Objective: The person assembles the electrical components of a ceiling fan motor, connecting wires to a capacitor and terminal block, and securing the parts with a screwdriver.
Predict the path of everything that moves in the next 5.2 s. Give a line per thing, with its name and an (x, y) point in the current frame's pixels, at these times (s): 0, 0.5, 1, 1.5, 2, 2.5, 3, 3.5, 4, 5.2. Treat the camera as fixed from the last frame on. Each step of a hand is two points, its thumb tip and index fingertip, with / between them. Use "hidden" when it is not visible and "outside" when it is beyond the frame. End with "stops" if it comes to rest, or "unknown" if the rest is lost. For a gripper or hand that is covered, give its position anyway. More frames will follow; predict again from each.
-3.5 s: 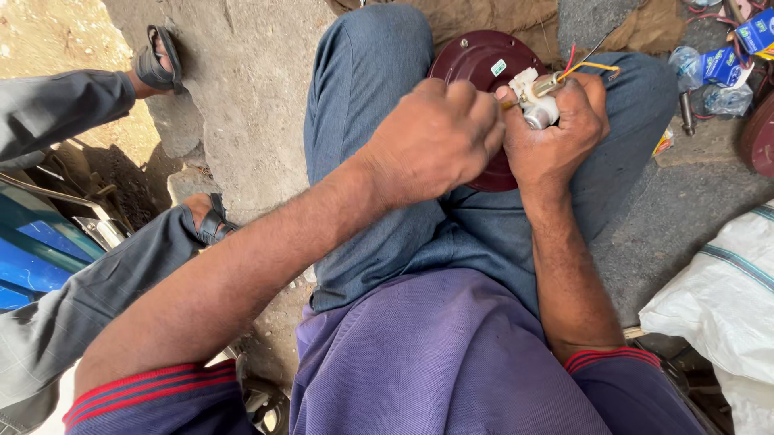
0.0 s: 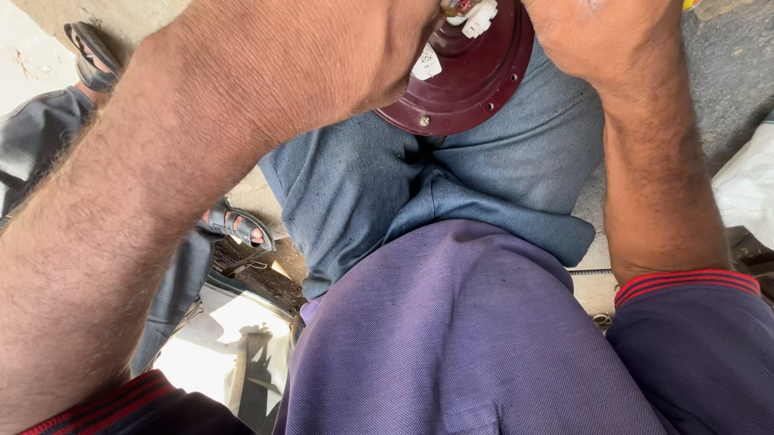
maroon ceiling fan motor with capacitor and wires: hidden (466, 67) (458, 66) outside (445, 13) (462, 38) (465, 34) (456, 19) stops
yellow tester screwdriver: hidden hidden outside (472, 40) (494, 5) outside outside outside outside outside

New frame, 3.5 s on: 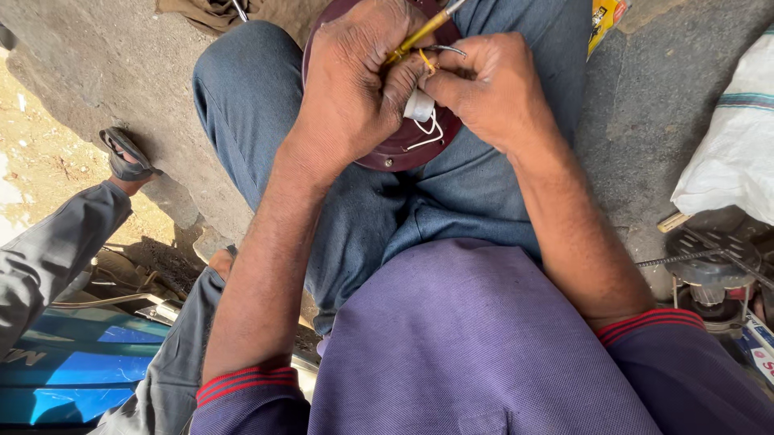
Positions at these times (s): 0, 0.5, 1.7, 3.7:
maroon ceiling fan motor with capacitor and wires: (399, 91) (397, 96) (399, 92) (429, 87)
yellow tester screwdriver: (423, 33) (404, 34) (331, 59) hidden
left hand: (425, 65)/(418, 45) (433, 63)/(417, 57) (391, 93)/(352, 60) (373, 106)/(369, 89)
right hand: (428, 82)/(422, 78) (422, 72)/(426, 88) (435, 52)/(417, 44) (440, 21)/(455, 12)

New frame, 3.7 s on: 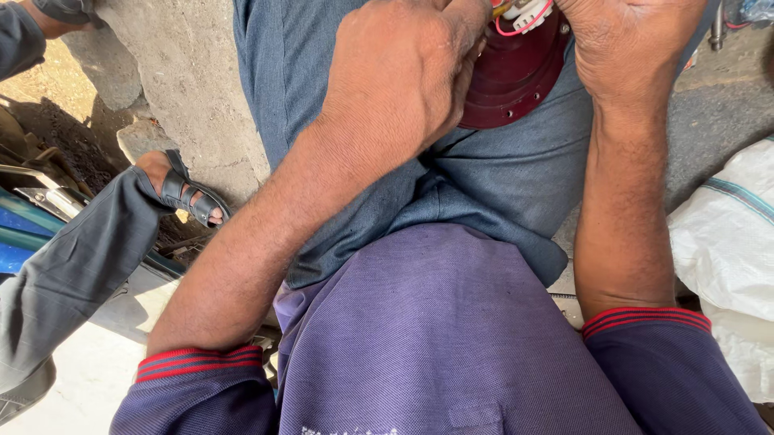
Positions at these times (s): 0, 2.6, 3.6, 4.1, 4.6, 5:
maroon ceiling fan motor with capacitor and wires: (505, 58) (525, 98) (497, 36) (505, 48) (509, 23) (505, 16)
yellow tester screwdriver: hidden hidden (484, 54) (497, 41) (507, 52) (502, 21)
right hand: outside outside outside outside (540, 43)/(576, 44) (531, 52)/(551, 55)

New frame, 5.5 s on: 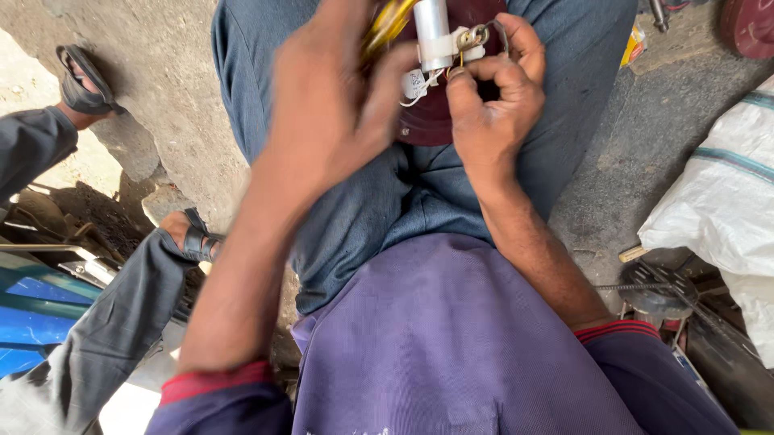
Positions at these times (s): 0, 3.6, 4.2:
maroon ceiling fan motor with capacitor and wires: (438, 63) (473, 74) (442, 226)
yellow tester screwdriver: (389, 22) hidden (403, 144)
right hand: (461, 72)/(466, 75) outside (495, 135)/(483, 148)

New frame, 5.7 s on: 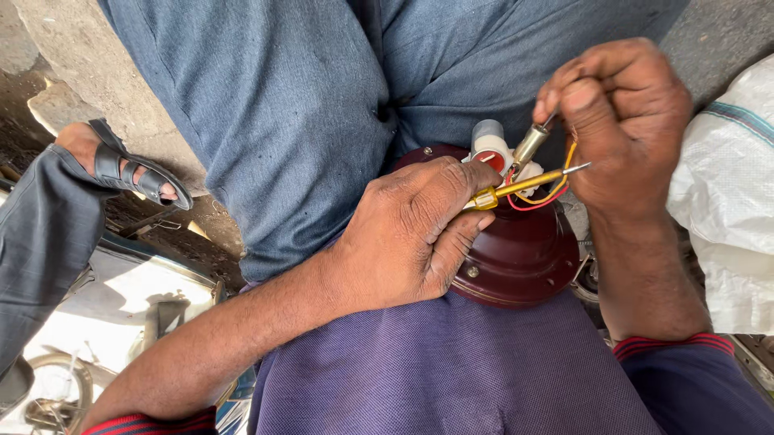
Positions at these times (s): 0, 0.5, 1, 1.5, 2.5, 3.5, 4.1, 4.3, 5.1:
maroon ceiling fan motor with capacitor and wires: (496, 227) (515, 237) (524, 220) (454, 120) (449, 145) (443, 147) (403, 85) (399, 85) (451, 127)
yellow tester screwdriver: (518, 187) (585, 217) (578, 209) outside outside outside stops
left hand: (488, 217)/(495, 170) (515, 238)/(532, 193) (527, 220)/(532, 183) outside outside (418, 125)/(477, 89) (501, 162)/(514, 130) (479, 148)/(508, 103) (473, 186)/(489, 165)
right hand: (578, 81)/(581, 87) (589, 142)/(565, 144) (571, 167)/(559, 153) outside (536, 37)/(511, 44) (507, 35)/(489, 36) (502, 44)/(485, 36) (498, 46)/(483, 32) (516, 77)/(506, 73)

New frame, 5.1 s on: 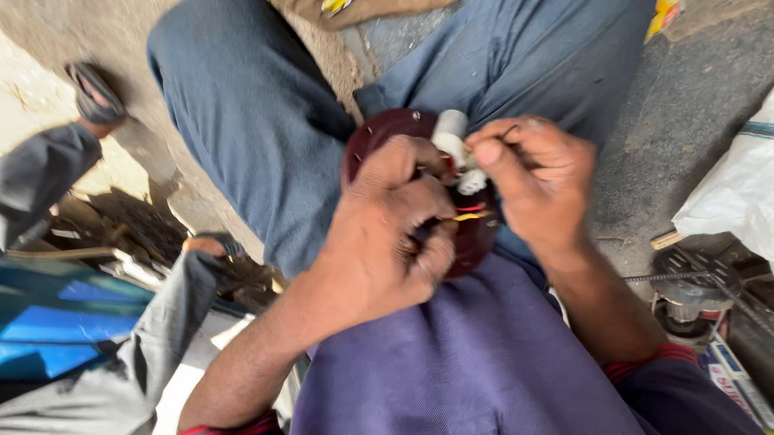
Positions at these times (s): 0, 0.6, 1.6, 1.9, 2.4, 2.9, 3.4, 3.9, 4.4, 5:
maroon ceiling fan motor with capacitor and wires: (423, 187) (409, 184) (395, 180) (392, 179) (399, 184) (400, 182) (397, 181) (396, 177) (402, 174) (403, 178)
left hand: (440, 230)/(443, 214) (433, 205)/(427, 170) (427, 205)/(429, 187) (431, 204)/(428, 186) (420, 196)/(418, 178) (431, 188)/(420, 163) (427, 190)/(419, 163) (428, 182)/(426, 167) (425, 198)/(421, 174) (436, 186)/(428, 165)
right hand: (476, 140)/(471, 137) (465, 146)/(465, 142) (447, 204)/(461, 185) (449, 189)/(468, 172) (470, 162)/(470, 144) (472, 165)/(472, 149) (471, 164)/(468, 149) (473, 166)/(470, 147) (473, 172)/(472, 152) (468, 178)/(466, 153)

